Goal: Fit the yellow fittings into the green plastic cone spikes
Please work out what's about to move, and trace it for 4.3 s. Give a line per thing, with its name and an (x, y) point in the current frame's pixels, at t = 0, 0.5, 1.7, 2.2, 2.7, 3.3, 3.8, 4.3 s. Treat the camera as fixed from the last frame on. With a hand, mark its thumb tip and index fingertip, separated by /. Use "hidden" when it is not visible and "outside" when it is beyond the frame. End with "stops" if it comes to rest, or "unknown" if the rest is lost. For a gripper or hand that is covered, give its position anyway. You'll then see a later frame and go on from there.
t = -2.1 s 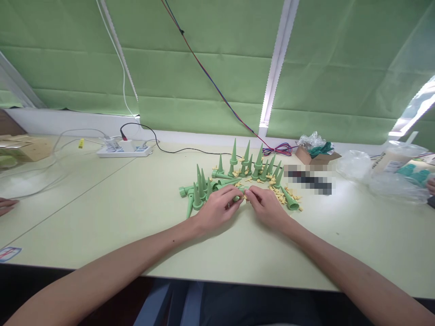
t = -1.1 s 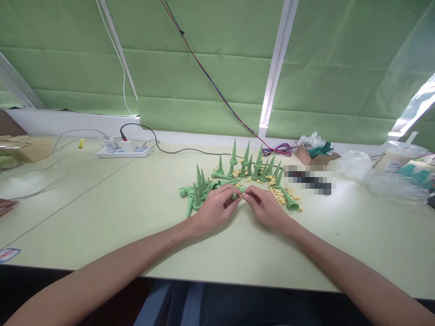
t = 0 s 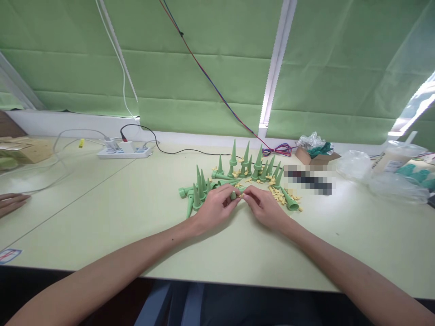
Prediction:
green plastic cone spike: (233, 195) (235, 197) (234, 193) (240, 195) (247, 198) (241, 177) (205, 167) (207, 171)
left hand: (239, 198)/(240, 200) (240, 199)/(243, 201) (239, 199)/(241, 192) (239, 209)/(245, 187) (242, 205)/(244, 190) (244, 218)/(243, 226) (243, 227)/(242, 233) (244, 229)/(240, 233)
right hand: (244, 195)/(244, 201) (245, 194)/(252, 206) (246, 190)/(253, 203) (238, 203)/(242, 205) (247, 193)/(252, 200) (239, 174)/(244, 182) (204, 160)/(206, 165) (204, 167)/(205, 167)

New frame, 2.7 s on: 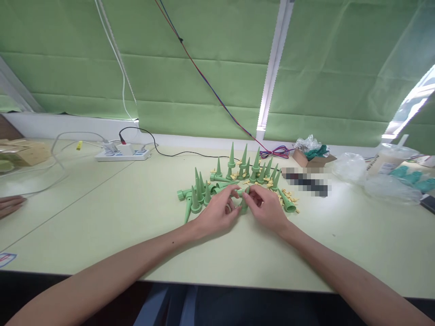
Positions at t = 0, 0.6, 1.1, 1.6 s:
green plastic cone spike: (245, 200) (238, 180) (204, 170) (205, 174)
left hand: (240, 207)/(242, 192) (242, 220)/(241, 228) (241, 229)/(240, 235) (242, 231)/(238, 235)
right hand: (245, 195)/(250, 202) (237, 176)/(242, 184) (203, 162)/(204, 167) (203, 169)/(204, 169)

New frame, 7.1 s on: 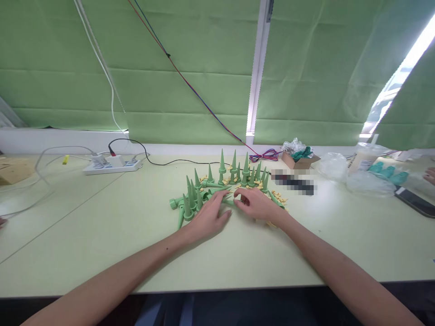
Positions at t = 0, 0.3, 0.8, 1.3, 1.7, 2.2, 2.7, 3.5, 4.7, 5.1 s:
green plastic cone spike: (230, 192) (233, 190) (236, 190) (222, 188) (224, 192) (227, 198) stops
left hand: (229, 211)/(231, 193) (230, 210)/(231, 194) (231, 204)/(227, 188) (229, 196)/(229, 202) (227, 195)/(223, 204) (230, 201)/(225, 208) (229, 202)/(228, 207) (231, 204)/(229, 203) (229, 206)/(228, 200) (228, 204)/(226, 203)
right hand: (237, 201)/(236, 202) (238, 195)/(240, 202) (249, 182)/(249, 191) (233, 191)/(233, 194) (225, 207)/(227, 202) (226, 211)/(230, 208) (228, 209)/(230, 205) (231, 207)/(229, 202) (249, 191)/(241, 185) (245, 190)/(239, 185)

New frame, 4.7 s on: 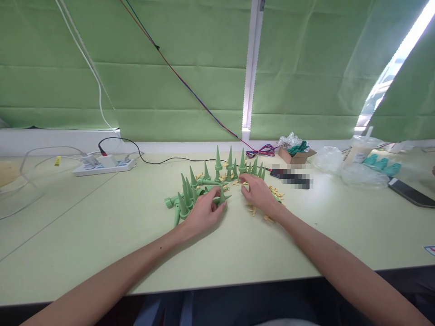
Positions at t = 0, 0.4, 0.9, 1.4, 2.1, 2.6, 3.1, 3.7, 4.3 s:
small yellow fitting: hidden hidden (236, 185) (237, 191) (228, 196) stops
right hand: (245, 187)/(237, 182) (242, 187)/(235, 182) (243, 188)/(234, 185) (239, 193)/(236, 191) (230, 198)/(227, 200) (228, 198)/(225, 200) (227, 201)/(222, 202) (227, 198)/(225, 202) (227, 196)/(228, 203)

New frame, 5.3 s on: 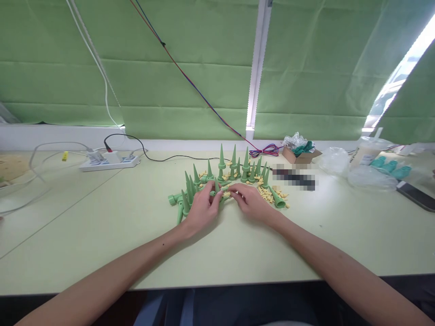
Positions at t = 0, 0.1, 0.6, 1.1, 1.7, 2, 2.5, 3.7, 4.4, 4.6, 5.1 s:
green plastic cone spike: (217, 189) (217, 189) (220, 191) (221, 193) (223, 193) (219, 189) (226, 194) (231, 198) (228, 194) (227, 193) (226, 191)
left hand: (224, 191)/(220, 194) (223, 191)/(220, 194) (226, 193)/(225, 195) (229, 195)/(226, 196) (221, 190)/(228, 195) (216, 186)/(221, 188) (222, 188)/(219, 206) (229, 196)/(223, 204) (230, 199)/(221, 203) (227, 198)/(224, 198) (225, 190)/(221, 204)
right hand: (232, 193)/(227, 196) (231, 195)/(226, 195) (230, 198)/(230, 203) (232, 195)/(234, 204) (232, 191)/(240, 203) (237, 185)/(242, 196) (236, 186)/(240, 197) (237, 186)/(243, 199) (236, 186)/(244, 200) (236, 186)/(242, 199) (235, 187)/(238, 198)

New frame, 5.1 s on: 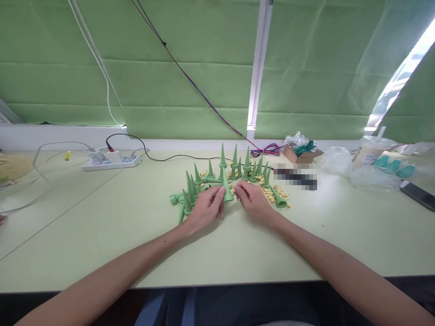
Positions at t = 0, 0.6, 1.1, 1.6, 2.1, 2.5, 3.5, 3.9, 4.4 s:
left hand: (226, 189)/(222, 203) (230, 195)/(222, 204) (229, 196)/(223, 205) (228, 195)/(228, 189) (224, 188)/(223, 204) (227, 191)/(222, 204) (231, 197)/(225, 202) (230, 198)/(219, 205) (226, 196)/(225, 198)
right hand: (236, 186)/(239, 198) (235, 189)/(239, 199) (235, 189)/(242, 203) (236, 186)/(242, 201) (236, 185)/(240, 199) (235, 187)/(239, 200) (235, 187)/(243, 201) (236, 186)/(244, 206) (235, 186)/(241, 204)

